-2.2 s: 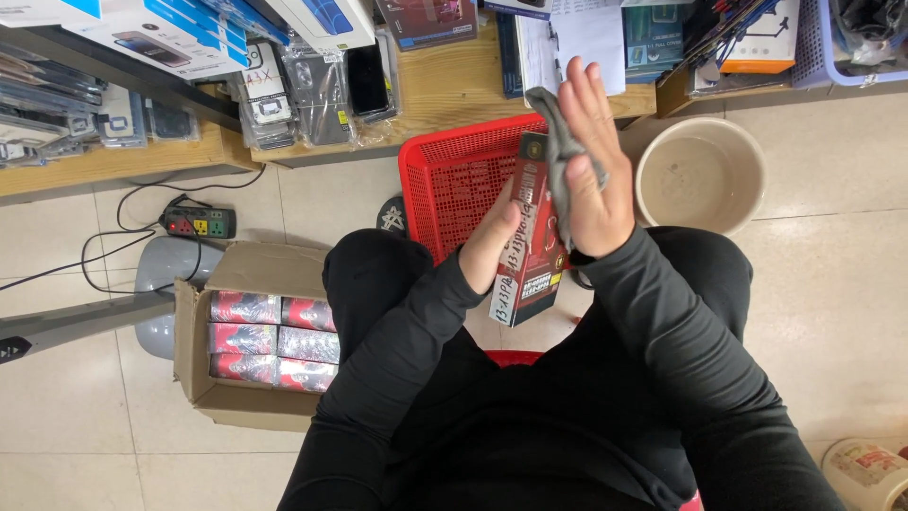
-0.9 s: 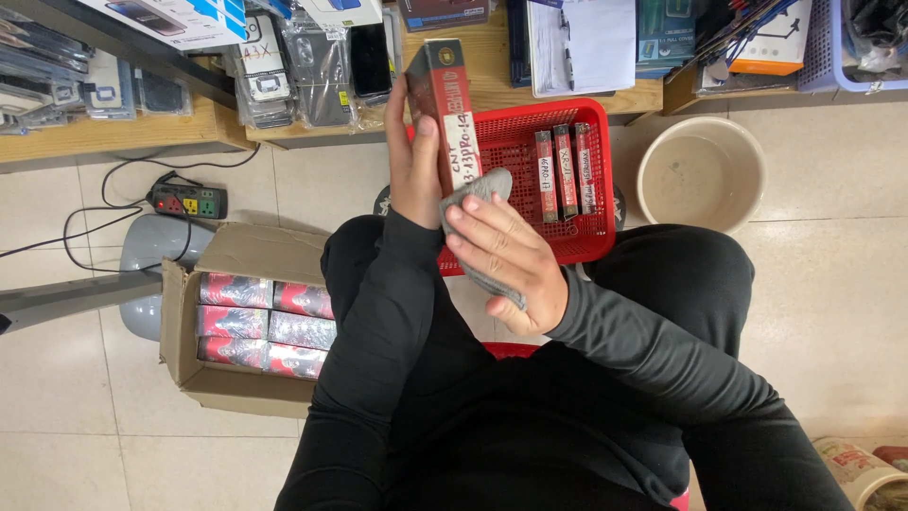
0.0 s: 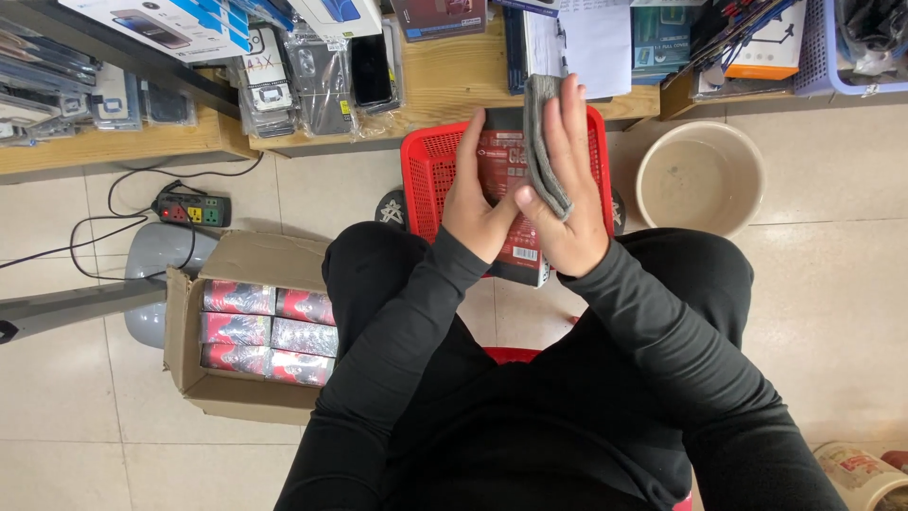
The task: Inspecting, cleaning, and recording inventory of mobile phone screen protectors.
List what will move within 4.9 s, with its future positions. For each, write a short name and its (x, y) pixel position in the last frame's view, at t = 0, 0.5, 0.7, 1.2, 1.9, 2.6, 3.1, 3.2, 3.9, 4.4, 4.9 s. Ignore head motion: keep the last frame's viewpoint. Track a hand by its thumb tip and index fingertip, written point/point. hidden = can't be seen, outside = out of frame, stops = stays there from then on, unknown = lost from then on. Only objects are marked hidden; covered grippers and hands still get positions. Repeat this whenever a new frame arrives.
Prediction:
red screen protector box: (514, 197) (423, 126) (405, 125) (525, 200) (417, 134) (399, 131) (399, 137) (397, 138) (411, 142) (402, 123) (420, 135)
gray cleaning cloth: (541, 149) (464, 233) (470, 234) (569, 134) (474, 217) (512, 225) (482, 229) (480, 237) (460, 224) (517, 201) (527, 193)
left hand: (528, 177)/(479, 114) (410, 122)/(359, 83) (385, 116)/(336, 88) (542, 186)/(488, 113) (419, 123)/(352, 80) (374, 123)/(328, 101) (377, 121)/(337, 106) (367, 120)/(335, 115) (379, 130)/(368, 136) (389, 129)/(371, 113) (425, 144)/(396, 91)
right hand: (518, 191)/(549, 106) (469, 282)/(460, 217) (490, 266)/(471, 215) (589, 174)/(571, 93) (480, 263)/(469, 196) (553, 229)/(503, 185) (502, 279)/(470, 216) (500, 278)/(466, 220) (438, 285)/(435, 225) (567, 162)/(517, 151) (578, 164)/(526, 149)

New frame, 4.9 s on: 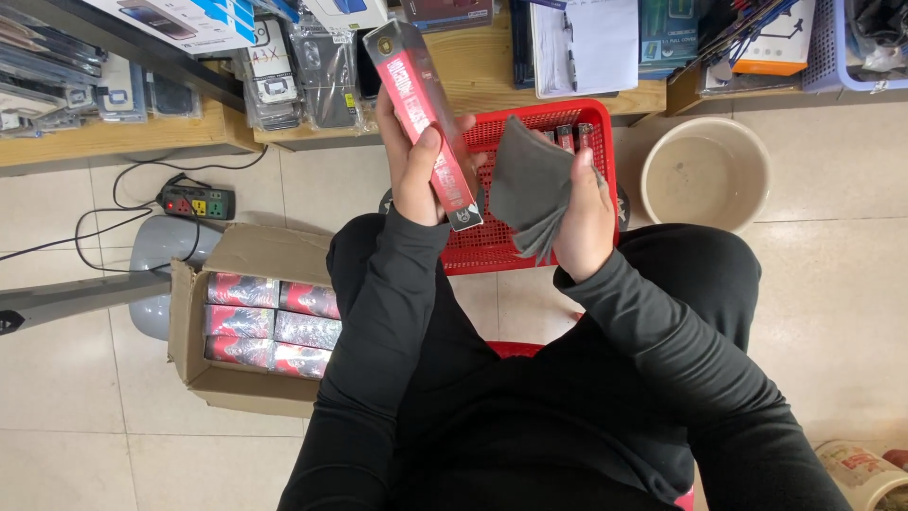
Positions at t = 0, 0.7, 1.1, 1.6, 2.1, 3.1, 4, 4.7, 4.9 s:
red screen protector box: (426, 125) (532, 195) (492, 158) (442, 133) (519, 181) (431, 124) (458, 127) (552, 211) (526, 178)
gray cleaning cloth: (532, 185) (560, 142) (503, 188) (474, 239) (533, 163) (464, 222) (469, 205) (604, 101) (599, 124)
left hand: (431, 134)/(401, 80) (522, 173)/(503, 115) (472, 145)/(449, 91) (411, 123)/(399, 82) (503, 161)/(477, 100) (407, 109)/(383, 74) (415, 113)/(456, 99) (547, 202)/(569, 167) (502, 172)/(524, 140)
right hand: (584, 155)/(532, 140) (581, 195)/(559, 127) (525, 254)/(495, 186) (495, 308)/(461, 254) (545, 212)/(532, 153) (475, 272)/(459, 222) (467, 283)/(450, 205) (636, 111)/(621, 48) (635, 129)/(606, 73)

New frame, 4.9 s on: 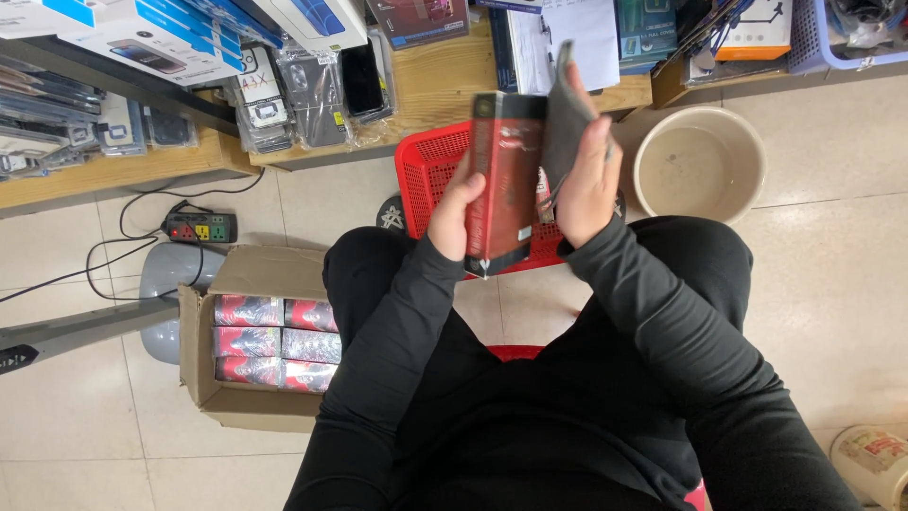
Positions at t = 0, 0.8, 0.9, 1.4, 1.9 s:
red screen protector box: (504, 182) (519, 208) (515, 202) (425, 128) (435, 128)
gray cleaning cloth: (565, 125) (547, 143) (537, 154) (458, 221) (526, 187)
left hand: (479, 178)/(500, 145) (519, 185)/(544, 159) (510, 179)/(537, 151) (374, 124)/(426, 100) (461, 174)/(382, 86)
right hand: (598, 128)/(569, 75) (533, 193)/(560, 102) (522, 204)/(544, 119) (438, 301)/(408, 243) (576, 174)/(516, 131)

